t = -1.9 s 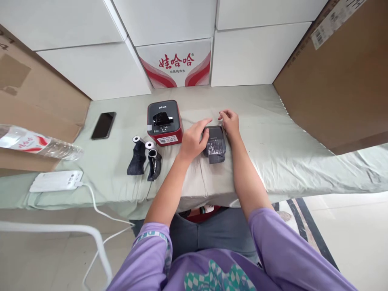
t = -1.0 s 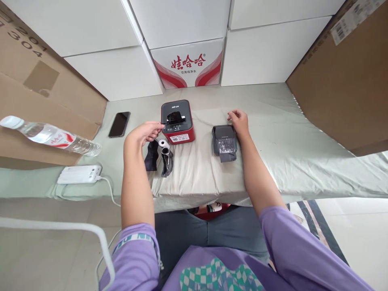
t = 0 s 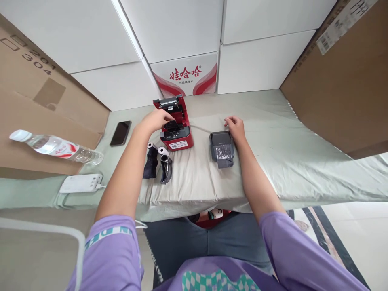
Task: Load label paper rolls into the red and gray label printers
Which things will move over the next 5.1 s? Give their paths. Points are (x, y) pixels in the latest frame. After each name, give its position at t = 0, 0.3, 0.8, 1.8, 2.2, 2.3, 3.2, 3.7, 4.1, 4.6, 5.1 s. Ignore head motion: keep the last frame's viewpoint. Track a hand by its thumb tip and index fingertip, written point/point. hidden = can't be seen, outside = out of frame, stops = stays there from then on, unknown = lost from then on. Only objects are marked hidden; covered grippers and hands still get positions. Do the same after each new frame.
label roll with long black tail: (173, 127) (174, 127) (162, 115) (135, 148) stops
label roll with wide black tail: (152, 154) (152, 154) (152, 154) (152, 154) (149, 141) (143, 139) (170, 117) (179, 113) (180, 115) (174, 126) (177, 126)
left hand: (168, 125)/(173, 125) (168, 127)/(175, 126) (161, 121)/(161, 112) (145, 147)/(149, 139) (147, 138)/(146, 134) (145, 131)/(144, 128) (176, 128)/(174, 122) (174, 124)/(173, 123) (175, 126)/(177, 123) (171, 128)/(170, 126) (168, 99)/(170, 98)

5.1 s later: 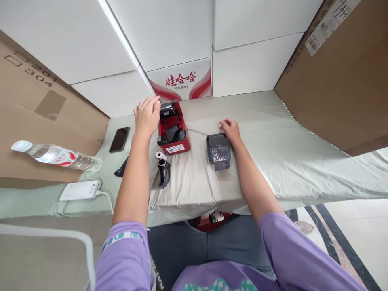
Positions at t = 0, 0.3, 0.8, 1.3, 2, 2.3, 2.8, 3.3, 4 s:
gray label printer: (218, 149) (218, 149) (218, 149) (218, 149) (218, 149) (218, 149) (218, 149) (219, 143) (219, 140)
label roll with glossy patterned tail: (220, 155) (220, 155) (220, 155) (220, 155) (220, 155) (220, 155) (220, 155) (220, 155) (219, 146)
left hand: (163, 104)/(165, 104) (177, 126)/(172, 117) (171, 133)/(173, 133) (173, 134)/(171, 125) (202, 151)/(199, 136) (207, 154)/(207, 146) (207, 154)/(207, 145) (206, 128)/(207, 128) (211, 143)/(215, 141)
right hand: (221, 122)/(221, 125) (221, 122)/(221, 125) (221, 122)/(221, 125) (221, 123)/(220, 125) (220, 122)/(220, 126) (227, 118)/(222, 125) stops

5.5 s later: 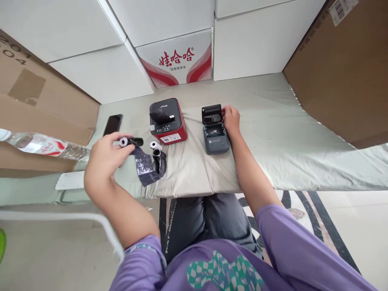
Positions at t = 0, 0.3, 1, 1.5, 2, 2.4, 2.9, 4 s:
label roll with glossy patterned tail: (156, 141) (138, 154) stops
small glossy black label roll: (159, 159) (159, 159) (162, 151) (213, 116) (216, 128) (216, 130) (217, 131) (215, 132)

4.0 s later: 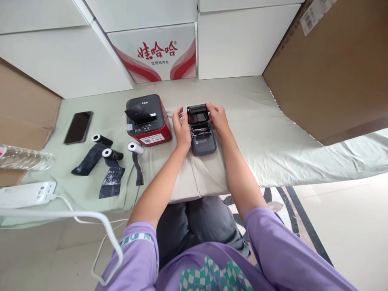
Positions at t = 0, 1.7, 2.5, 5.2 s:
red label printer: (148, 120) (148, 120) (146, 116) (119, 115)
label roll with wide black tail: (140, 115) (140, 115) (140, 115) (70, 152)
left hand: (185, 110)/(187, 108) (195, 120)/(198, 118) (198, 125)/(201, 121) unknown
right hand: (205, 98)/(208, 112) (146, 135)/(140, 132) (136, 136)/(129, 138) (57, 132)/(63, 143)

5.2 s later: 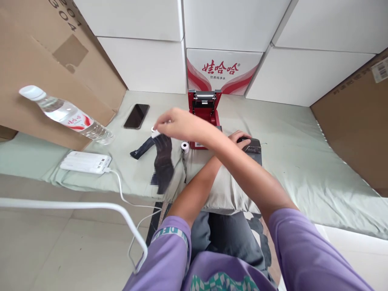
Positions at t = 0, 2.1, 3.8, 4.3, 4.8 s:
red label printer: (204, 120) (204, 120) (203, 128) stops
label roll with wide black tail: (162, 140) (175, 151) stops
white label roll with black tail: (185, 147) (202, 122) stops
right hand: (160, 122)/(155, 131) (206, 121)/(202, 120) (204, 109)/(203, 115) (203, 117)/(206, 112) (229, 116)/(225, 111)

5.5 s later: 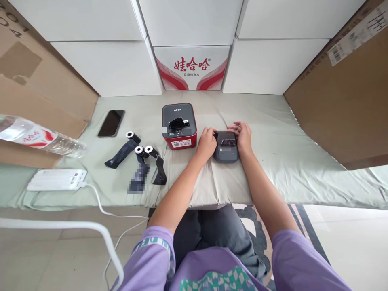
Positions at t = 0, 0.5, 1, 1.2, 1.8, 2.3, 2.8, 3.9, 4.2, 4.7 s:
label roll with glossy patterned tail: (142, 155) (142, 155) (142, 155) (142, 155) (142, 155) (142, 155) (142, 155) (139, 161) (132, 154) (126, 136)
small glossy black label roll: (227, 143) (227, 143) (227, 143) (227, 143) (227, 143) (227, 140) (227, 141) (177, 161) stops
left hand: (211, 136)/(218, 133) (208, 149)/(216, 141) (206, 151)/(211, 143) (206, 152)/(211, 143) (210, 142)/(214, 128) (222, 138)/(227, 139) (220, 141)/(222, 139) (141, 147)/(137, 137) (136, 153)/(132, 146) (143, 132)/(153, 125)

